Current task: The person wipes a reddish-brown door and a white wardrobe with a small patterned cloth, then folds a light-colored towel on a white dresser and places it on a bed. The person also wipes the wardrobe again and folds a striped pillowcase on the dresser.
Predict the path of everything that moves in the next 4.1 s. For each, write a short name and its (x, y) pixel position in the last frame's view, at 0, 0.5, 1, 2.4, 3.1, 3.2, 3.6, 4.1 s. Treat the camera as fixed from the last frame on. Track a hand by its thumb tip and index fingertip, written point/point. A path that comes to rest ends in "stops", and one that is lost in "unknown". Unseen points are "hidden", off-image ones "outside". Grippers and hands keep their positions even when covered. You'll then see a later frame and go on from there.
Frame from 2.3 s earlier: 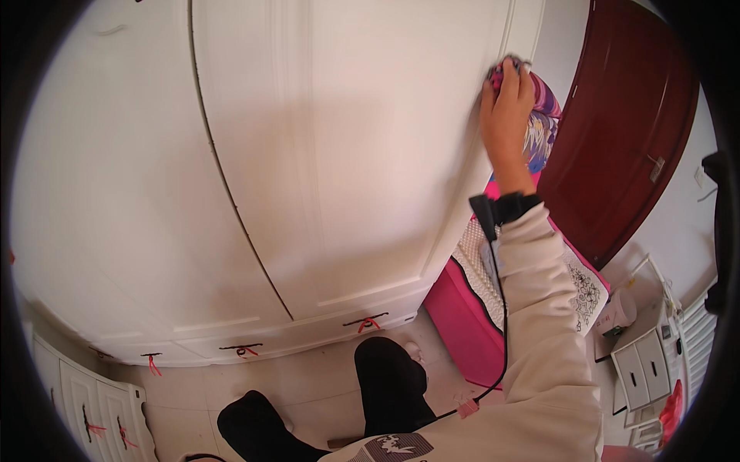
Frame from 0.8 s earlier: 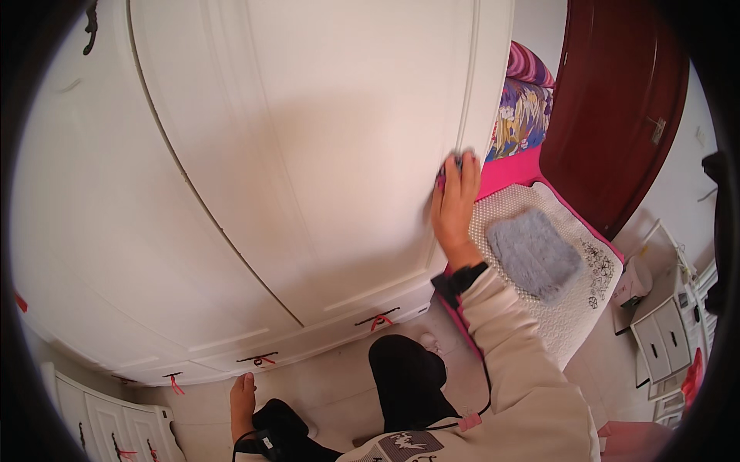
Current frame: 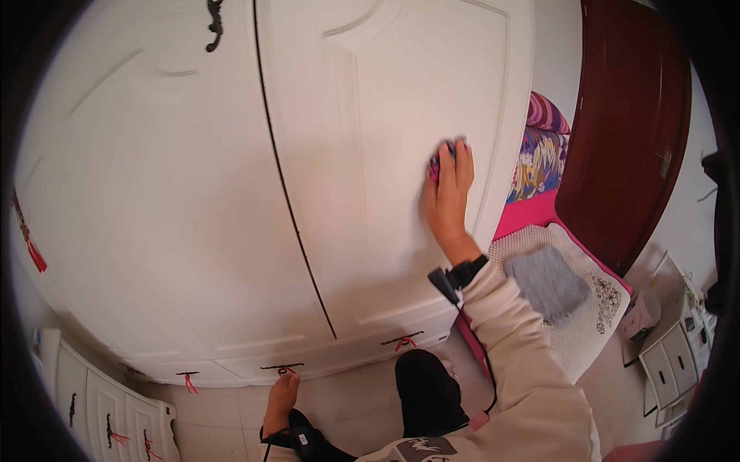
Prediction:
small dark multicolored patterned cloth: (443, 159) (373, 155) (362, 241) (308, 227) (319, 237) (327, 275) (324, 307) (352, 338)
left hand: (296, 374)/(294, 377) (297, 376)/(293, 378) (301, 376)/(296, 378) (305, 374)/(299, 377) (306, 376)/(298, 377) (309, 377)/(299, 377) (327, 341)/(302, 316) (358, 334)/(347, 308)
right hand: (433, 174)/(443, 145) (371, 171)/(364, 147) (372, 262)/(357, 248) (321, 254)/(303, 239) (329, 260)/(313, 244) (344, 295)/(325, 283) (341, 317)/(322, 305) (364, 363)/(353, 321)

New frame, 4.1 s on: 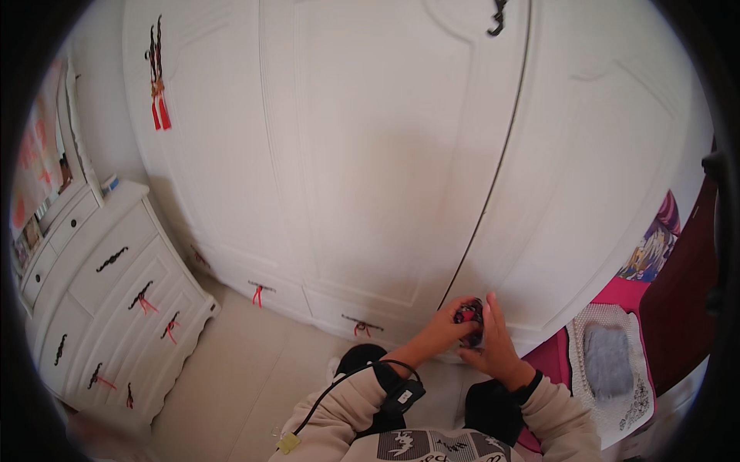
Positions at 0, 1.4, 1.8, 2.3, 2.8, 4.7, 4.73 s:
small dark multicolored patterned cloth: (469, 321) (446, 224) (492, 55) (466, 196) (481, 102) (466, 196) (465, 197)
left hand: (476, 320)/(475, 295) (444, 239)/(450, 215) (494, 71)/(495, 44) (469, 222)/(480, 199) (486, 130)/(490, 105) (457, 216)/(463, 203) (456, 218)/(462, 205)
right hand: (464, 348)/(486, 305) (496, 374)/(500, 374) (495, 372)/(500, 371) (498, 372)/(503, 370) (498, 365)/(503, 360) (470, 412)/(470, 402) (472, 414)/(471, 405)

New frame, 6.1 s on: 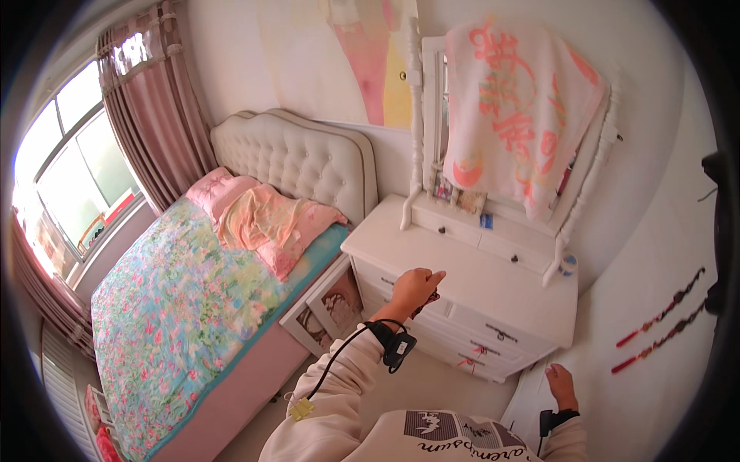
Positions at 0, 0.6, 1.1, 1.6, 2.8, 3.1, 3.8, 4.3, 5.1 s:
small dark multicolored patterned cloth: (429, 299) (428, 128) (437, 78) (441, 74) (439, 88) (439, 87) (439, 90) (435, 92) (319, 256)
pale pink towel with coral characters: (517, 113) (517, 113) (513, 103) (513, 103) (521, 104) (520, 104) (522, 110) (521, 106) (480, 118)
left hand: (442, 275)/(429, 288) (434, 104)/(431, 108) (444, 55)/(438, 60) (449, 53)/(446, 58) (449, 66)/(445, 71) (449, 66)/(446, 71) (450, 70)/(447, 75) (444, 71)/(439, 75) (313, 243)/(311, 246)
right hand: (547, 371)/(551, 366) (602, 200)/(606, 196) (602, 124)/(609, 130) (598, 107)/(602, 117) (610, 117)/(614, 123) (608, 113)/(613, 121) (612, 113)/(619, 120) (610, 113)/(619, 121) (584, 188)/(588, 184)

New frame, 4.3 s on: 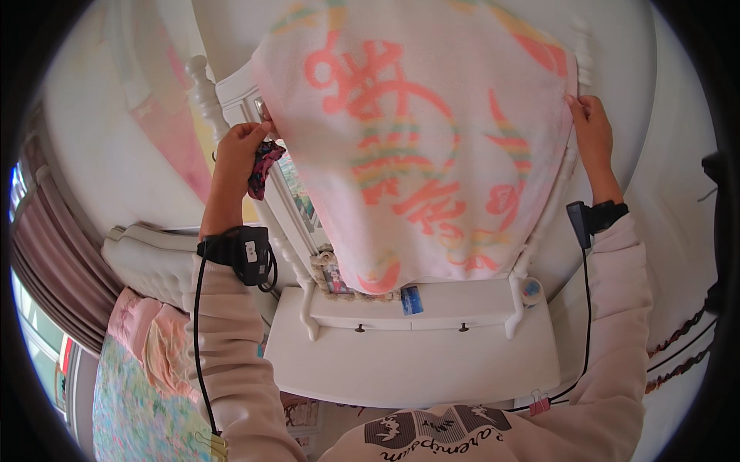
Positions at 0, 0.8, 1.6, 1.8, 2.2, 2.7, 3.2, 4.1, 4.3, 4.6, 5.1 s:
small dark multicolored patterned cloth: (265, 165) (247, 387) (202, 387) (195, 395) (206, 430) (179, 409) (144, 314) (147, 115) (162, 94) (183, 85) (187, 82)
pale pink towel with coral characters: (419, 141) (349, 194) stops
pale pink towel with coral characters and stripes: (169, 352) (169, 352) (144, 355) (127, 367) (170, 410) (217, 425) (268, 339) (267, 147) (286, 124) (302, 128) (302, 128)
left hand: (266, 123)/(264, 130) (233, 377)/(233, 378) (189, 368)/(195, 378) (193, 371)/(197, 379) (210, 400)/(209, 410) (192, 381)/(171, 375) (169, 253)/(167, 252) (123, 92)/(135, 77) (141, 64)/(153, 56) (168, 48)/(172, 66) (184, 50)/(187, 63)
right hand: (569, 97)/(580, 102) (542, 219)/(544, 208) (250, 335)/(249, 328) (230, 373)/(215, 353) (275, 390)/(274, 382) (325, 333)/(317, 314) (364, 224)/(347, 185) (313, 7)/outside outside outside outside

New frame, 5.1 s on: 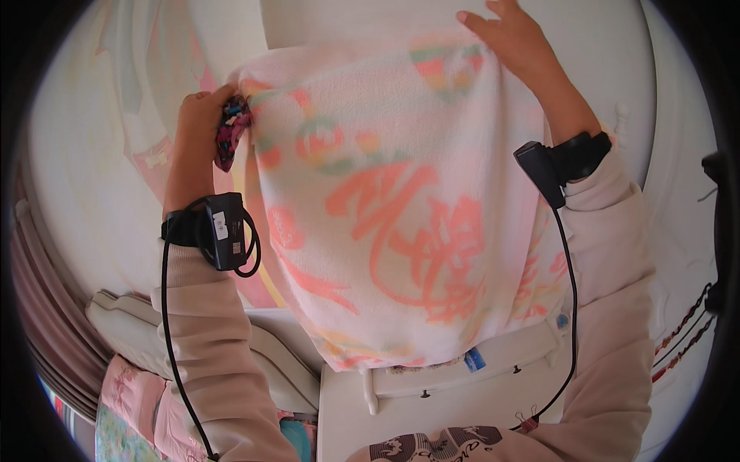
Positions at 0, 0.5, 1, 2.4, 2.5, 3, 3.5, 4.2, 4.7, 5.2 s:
small dark multicolored patterned cloth: (231, 128) (239, 171) (228, 104) (276, 73) (246, 117) (225, 154) (229, 185) (248, 188) (161, 163) (116, 116)
pale pink towel with coral characters and stripes: (382, 202) (388, 222) (382, 201) (374, 203) (379, 208) (379, 214) (384, 221) (400, 266) (361, 272) (310, 261)
left hand: (232, 81)/(231, 101) (244, 135)/(243, 140) (219, 84)/(223, 84) (271, 47)/(259, 47) (292, 64)/(276, 68) (260, 73)/(285, 110) (251, 109)/(270, 141) (261, 134)/(252, 136) (179, 119)/(177, 106) (117, 124)/(114, 116)
right hand: outside/(479, 7) (450, 47)/(471, 61) (455, 44)/(473, 56) (448, 45)/(485, 63) (448, 48)/(483, 62) (449, 54)/(469, 53) (472, 51)/(485, 22) (518, 130)/(514, 108) (543, 100)/(508, 102) (439, 35)/(427, 31)

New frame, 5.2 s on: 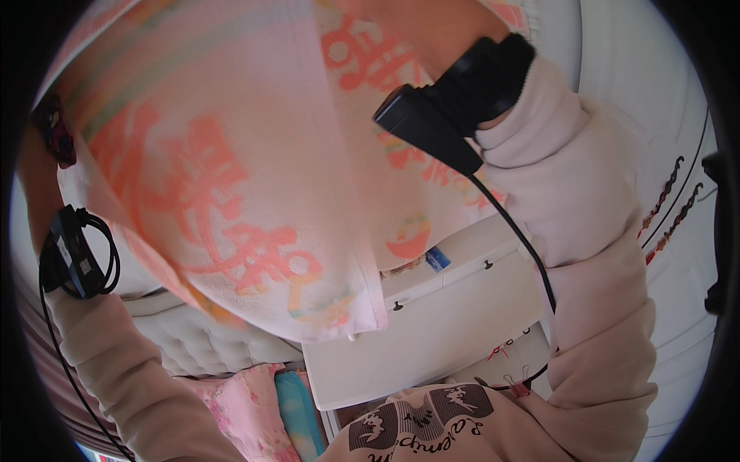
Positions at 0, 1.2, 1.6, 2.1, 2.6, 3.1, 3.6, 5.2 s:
small dark multicolored patterned cloth: (55, 129) (134, 118) (154, 144) (136, 141) (152, 131) (149, 165) (187, 98) (189, 84)
pale pink towel with coral characters and stripes: (225, 179) (280, 108) (277, 115) (273, 126) (282, 128) (272, 130) (288, 125) (304, 140)
left hand: (57, 135)/(54, 131) (146, 55)/(153, 76) (169, 97)/(178, 111) (139, 81)/(143, 87) (148, 62)/(182, 86) (150, 96)/(153, 115) (212, 39)/(195, 26) (173, 34)/(165, 41)
right hand: outside outside outside (234, 19)/(266, 16) (236, 16)/(261, 12) (231, 10)/(260, 6) outside outside

